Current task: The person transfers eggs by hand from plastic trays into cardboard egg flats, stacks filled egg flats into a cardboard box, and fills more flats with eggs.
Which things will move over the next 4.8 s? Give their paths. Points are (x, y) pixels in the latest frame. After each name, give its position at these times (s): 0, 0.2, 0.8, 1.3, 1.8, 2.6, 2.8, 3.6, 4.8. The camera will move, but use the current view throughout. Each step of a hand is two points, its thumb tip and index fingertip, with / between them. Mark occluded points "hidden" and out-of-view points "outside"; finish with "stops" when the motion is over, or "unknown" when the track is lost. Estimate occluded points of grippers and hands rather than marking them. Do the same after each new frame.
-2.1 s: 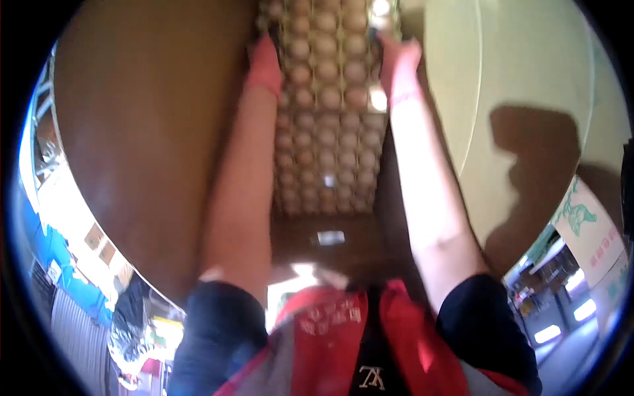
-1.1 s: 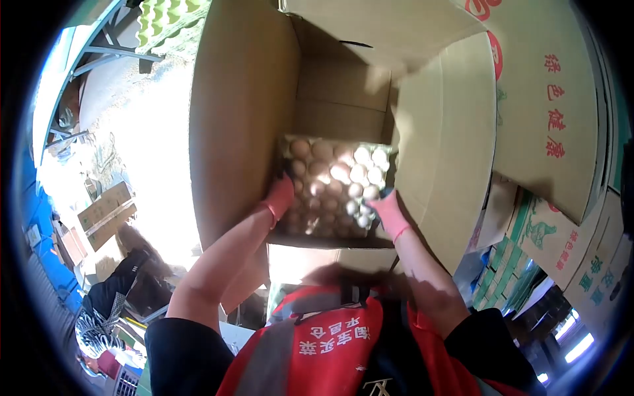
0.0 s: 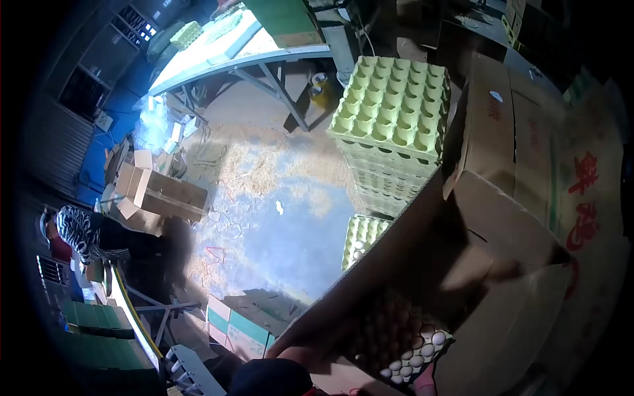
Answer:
stack of yellow cardboard flats of eggs: (398, 339) (397, 343) (389, 358) (421, 390) outside (155, 259) (136, 217) (127, 132) (173, 59)
left hand: (360, 296)/(372, 296) (360, 295)/(373, 296) (372, 287)/(388, 287) (411, 329)/(431, 318) outside/(380, 395) (124, 230)/(147, 235) (108, 211)/(124, 207) (111, 144)/(116, 137) (167, 58)/(173, 59)
right hand: (420, 316)/(410, 314) (413, 315)/(403, 311) (459, 297)/(447, 286) (524, 358)/(508, 331) outside/(425, 386) (172, 231)/(182, 227) (151, 175)/(158, 179) (136, 102)/(138, 110) (179, 47)/(181, 51)

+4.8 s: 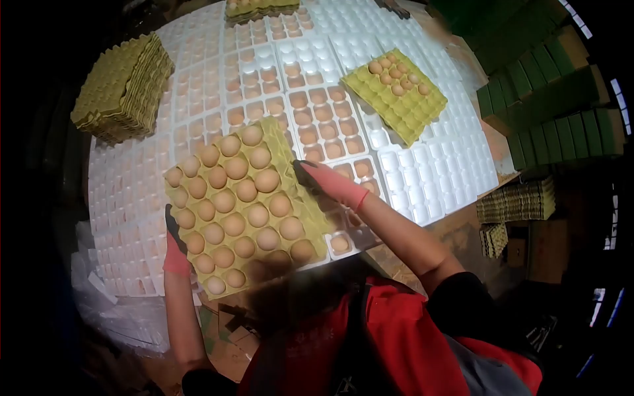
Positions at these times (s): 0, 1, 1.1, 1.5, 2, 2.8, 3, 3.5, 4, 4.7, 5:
yellow cardboard flat with a few eggs: (395, 94) (395, 94) (395, 94) (391, 95) (383, 74) (110, 211) (130, 235) (143, 238) stops
pale brown egg: hidden hidden hidden hidden hidden (288, 267) (288, 267) (325, 226) (259, 231) (388, 249) (374, 235)
handful of brown eggs: hidden hidden hidden hidden hidden hidden (214, 294) (232, 289) (216, 288) (272, 244) (299, 273)
left hand: (168, 206)/(191, 199) (397, 196)/(388, 182) (409, 179)/(399, 168) (376, 126)/(369, 126) (381, 95)/(372, 91) (107, 278)/(103, 262) (129, 277)/(128, 263) (230, 291)/(215, 268) (229, 289)/(214, 273) (271, 255)/(266, 232) (294, 266)/(295, 256)
right hand: (307, 162)/(301, 171) (347, 223)/(344, 220) (342, 221)/(339, 216) (435, 90)/(439, 79) (435, 67)/(430, 66) (188, 163)/(185, 147) (292, 243)/(278, 220) (319, 243)/(314, 219) (269, 224)/(263, 227) (386, 256)/(389, 236) (377, 245)/(378, 224)

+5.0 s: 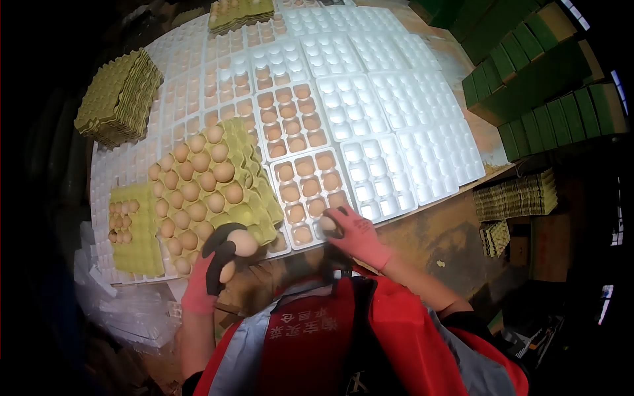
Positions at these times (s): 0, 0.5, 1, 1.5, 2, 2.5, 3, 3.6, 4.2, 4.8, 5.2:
handful of brown eggs: (238, 251) (373, 204) hidden hidden hidden hidden hidden hidden hidden hidden hidden
handful of brown eggs: hidden hidden hidden (215, 205) (200, 186) (195, 161) (210, 149) (350, 85) hidden hidden hidden
handful of brown eggs: hidden hidden hidden (228, 185) (215, 166) (213, 148) (338, 116) hidden hidden hidden hidden
pale brown egg: hidden hidden hidden hidden hidden hidden hidden hidden hidden (222, 110) (204, 135)
handful of brown eggs: hidden hidden hidden hidden hidden hidden hidden hidden hidden (210, 233) (199, 254)
left hand: (232, 243)/(237, 236) (364, 209)/(363, 201) (374, 177)/(372, 162) (219, 215)/(206, 197) (206, 192)/(195, 177) (195, 172)/(188, 157) (212, 138)/(224, 126) (349, 90)/(339, 85) (375, 77)/(370, 60) (311, 173)/(305, 149) (218, 274)/(210, 251)
right hand: (332, 235)/(333, 213) (390, 217)/(393, 199) (474, 150)/(482, 150) (348, 148)/(341, 134) (220, 164)/(219, 155) (218, 155)/(209, 140) (332, 108)/(338, 99) (366, 79)/(366, 72) (459, 95)/(460, 87) (444, 82)/(447, 77) (211, 147)/(201, 129)

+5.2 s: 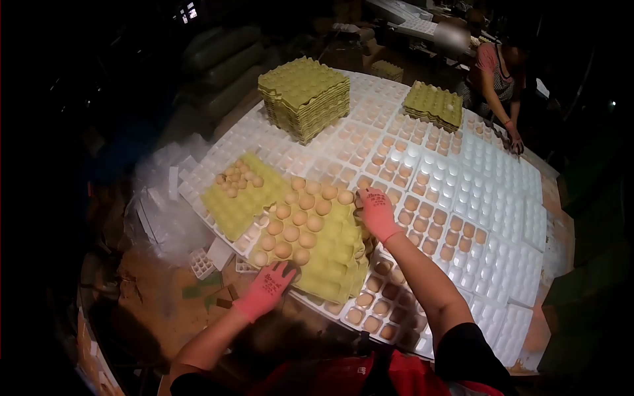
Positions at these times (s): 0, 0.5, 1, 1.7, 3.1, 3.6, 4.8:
pale brown egg: (361, 201) (351, 172) (350, 179) (491, 267) hidden hidden hidden
handful of brown eggs: (287, 268) (294, 240) (308, 235) (468, 264) hidden hidden hidden
handful of brown eggs: hidden hidden hidden hidden (336, 202) (301, 193) (472, 306)
handful of brown eggs: hidden hidden hidden hidden (264, 265) (270, 245) (444, 275)
left hand: (282, 288)/(293, 271) (297, 263)/(301, 248) (299, 249)/(309, 235) (460, 267)/(458, 262) (259, 266)/(264, 252) (268, 250)/(276, 235) (433, 294)/(442, 284)
right hand: (357, 211)/(359, 193) (349, 187)/(351, 172) (361, 192)/(361, 181) (486, 268)/(489, 262) (325, 199)/(333, 196) (307, 201)/(298, 183) (471, 311)/(476, 304)

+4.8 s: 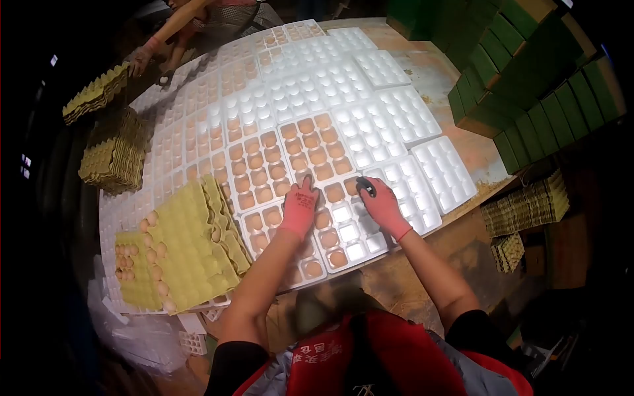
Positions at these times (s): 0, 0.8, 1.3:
left hand: (312, 207)/(312, 192) (345, 274)/(338, 257) (172, 319)/(165, 302)
right hand: (358, 192)/(360, 181) (358, 217)/(351, 206) (157, 264)/(148, 252)

